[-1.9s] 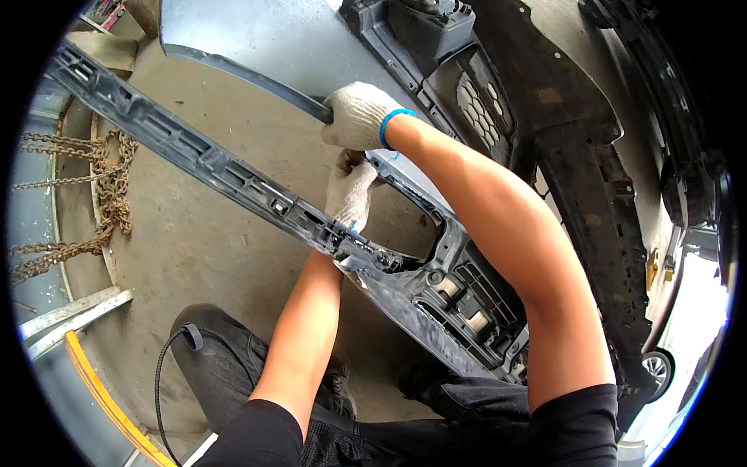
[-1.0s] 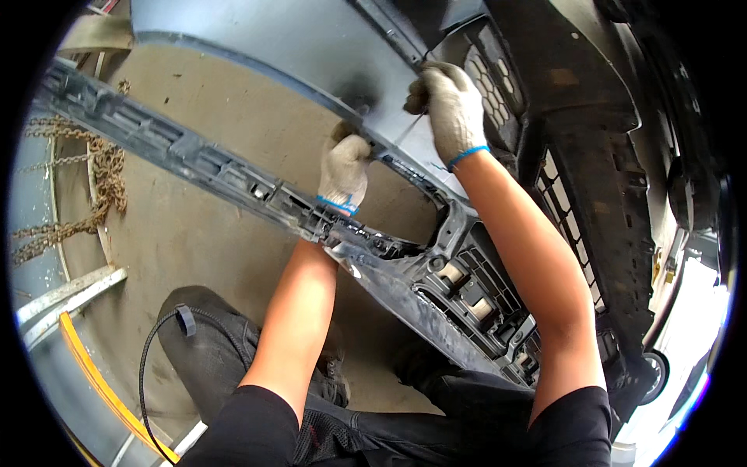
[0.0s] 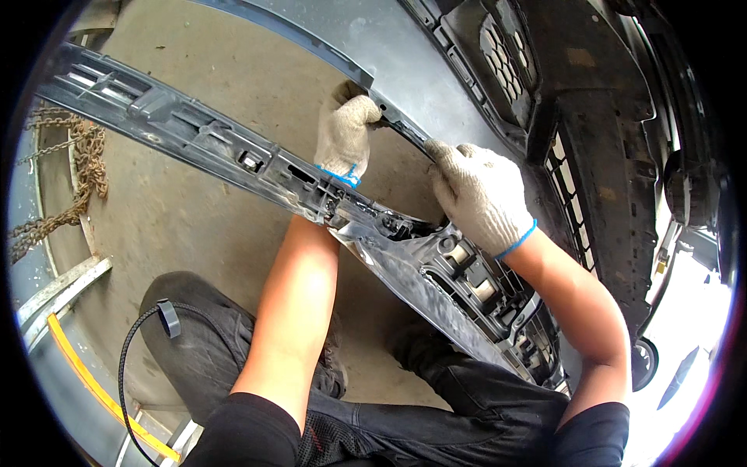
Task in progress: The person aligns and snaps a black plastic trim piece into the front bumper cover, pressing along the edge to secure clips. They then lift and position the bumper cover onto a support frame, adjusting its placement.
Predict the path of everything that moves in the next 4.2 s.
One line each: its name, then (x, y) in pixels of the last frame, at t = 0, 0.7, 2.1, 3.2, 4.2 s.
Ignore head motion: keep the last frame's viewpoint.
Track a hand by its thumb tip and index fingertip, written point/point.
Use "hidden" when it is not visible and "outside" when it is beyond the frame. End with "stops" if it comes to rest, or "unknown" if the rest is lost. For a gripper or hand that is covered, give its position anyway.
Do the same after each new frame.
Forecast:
gray front bumper cover: (519, 169) (522, 180) (522, 183) (522, 190) (523, 184)
thin screwdriver: (420, 141) (415, 141) (406, 138) (415, 141) (400, 136)
left hand: (371, 104)/(376, 86) (372, 103)/(374, 84) (366, 110)/(371, 79) (364, 108)/(371, 77) (364, 109)/(366, 75)
right hand: (441, 171)/(437, 148) (435, 182)/(434, 154) (418, 166)/(427, 164) (438, 184)/(437, 157) (412, 177)/(422, 162)

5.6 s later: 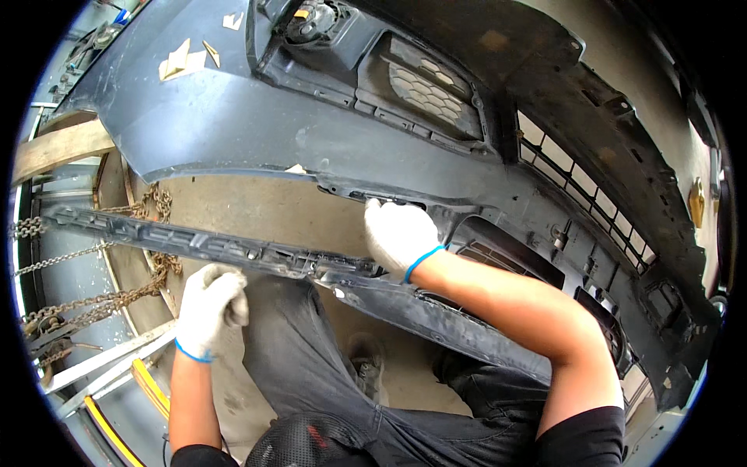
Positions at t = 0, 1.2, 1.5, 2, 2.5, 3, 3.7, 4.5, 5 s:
gray front bumper cover: (496, 190) (497, 186) (502, 190) (502, 193) (495, 187) (503, 185) (500, 186) (504, 190) (511, 187)
thin screwdriver: hidden hidden hidden (371, 193) (379, 198) (388, 203) (374, 202) (376, 197) (377, 194)
left hand: (229, 262)/(235, 266) (307, 172)/(302, 173) (307, 168)/(303, 169) (304, 172)/(308, 171) (312, 175)/(310, 176) (326, 173)/(324, 173) (323, 176)/(321, 176) (321, 176)/(319, 175) (318, 177)/(315, 178)
right hand: (378, 225)/(381, 207) (349, 221)/(363, 209) (377, 199)/(379, 200) (385, 187)/(397, 180) (383, 207)/(393, 207) (399, 222)/(405, 216) (387, 222)/(393, 218) (388, 202)/(394, 203) (388, 186)/(392, 184)

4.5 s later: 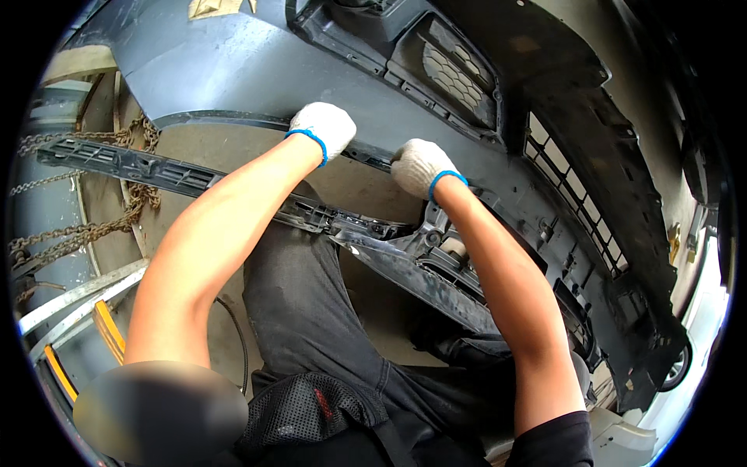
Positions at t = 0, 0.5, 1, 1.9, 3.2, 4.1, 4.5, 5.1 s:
thin screwdriver: (385, 161) (387, 158) (388, 166) (413, 172) (410, 170) (411, 169) (403, 173) (404, 175)
right hand: (396, 167)/(401, 170) (399, 153)/(402, 152) (408, 172)/(410, 175) (421, 190)/(426, 190) (421, 170)/(418, 171) (432, 170)/(433, 170) (415, 192)/(417, 187) (415, 195)/(417, 191)

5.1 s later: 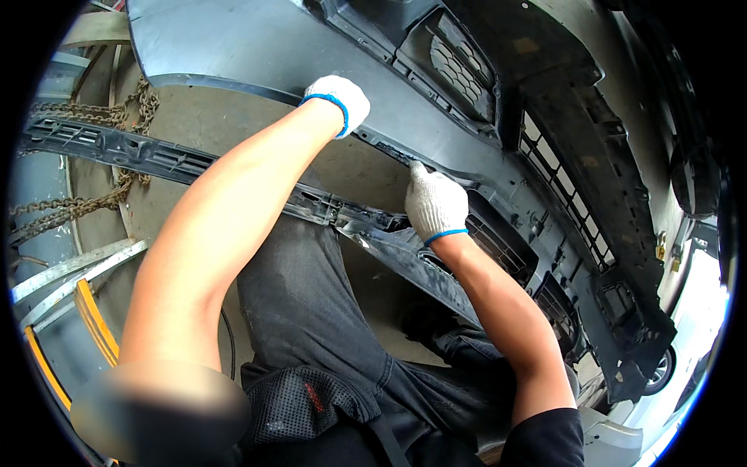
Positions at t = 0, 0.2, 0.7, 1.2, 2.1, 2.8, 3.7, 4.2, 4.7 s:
thin screwdriver: (406, 161) (403, 161) (405, 156) (406, 160) (404, 160) (394, 159) (405, 160) (396, 161) (391, 159)
left hand: (344, 111)/(339, 111) (343, 114)/(339, 113) (332, 121)/(330, 121) (336, 119)/(334, 119) (333, 119)/(331, 119) (334, 122)/(330, 121) stops
right hand: (417, 182)/(419, 178) (414, 180)/(414, 177) (419, 148)/(419, 148) (424, 174)/(423, 172) (417, 182)/(415, 171) (406, 179)/(405, 177) (424, 175)/(423, 174) (411, 183)/(408, 170) (406, 184)/(406, 173)

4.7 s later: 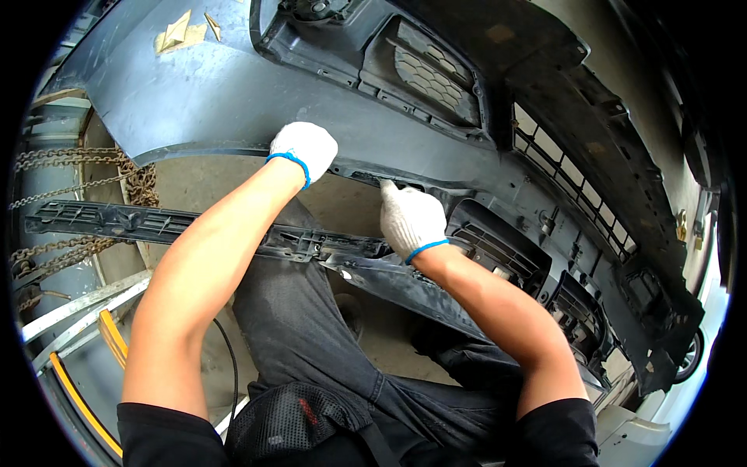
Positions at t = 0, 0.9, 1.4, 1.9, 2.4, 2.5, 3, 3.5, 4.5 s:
thin screwdriver: (376, 179) (383, 173) (381, 180) (370, 175) (363, 174) (361, 176) (361, 173) (356, 174) (359, 190)
right hand: (393, 203)/(394, 191) (398, 171)/(396, 173) (393, 191)/(396, 189) (387, 195)/(382, 180) (379, 193)/(377, 185) (376, 192)/(376, 186) (375, 169)/(375, 167) (368, 163)/(377, 160) (389, 214)/(382, 197)

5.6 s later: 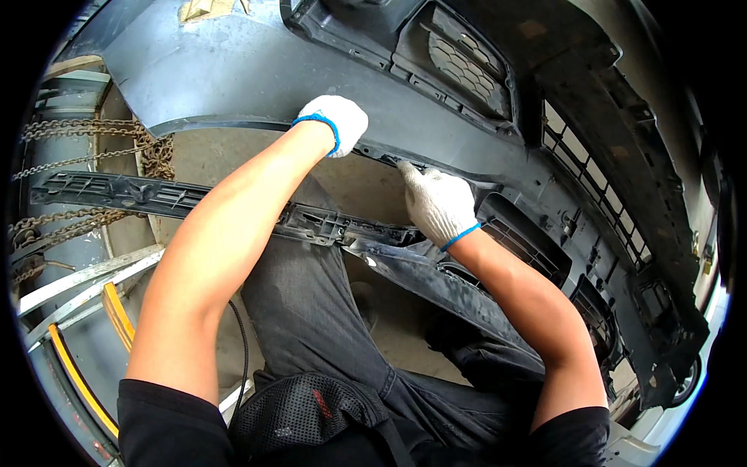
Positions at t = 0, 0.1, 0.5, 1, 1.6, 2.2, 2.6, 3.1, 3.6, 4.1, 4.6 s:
thin screwdriver: (393, 161) (393, 162) (392, 162) (382, 162) (384, 157) hidden hidden hidden (408, 167) (394, 166) (395, 166)
left hand: (341, 133)/(340, 133) (340, 133)/(340, 133) (339, 133)/(340, 133) (344, 133)/(340, 132) (339, 134)/(341, 135) (339, 126)/(343, 119) (371, 171)/(370, 172) (371, 158)/(362, 152) (382, 160)/(363, 149) stops
right hand: (416, 187)/(410, 166) (416, 187)/(409, 167) (416, 188)/(409, 166) (399, 179)/(397, 180) (400, 159)/(397, 151) (401, 157)/(396, 153) (402, 156)/(397, 155) (398, 164)/(395, 160) (419, 189)/(419, 174) (412, 193)/(412, 182) (411, 197)/(410, 177)

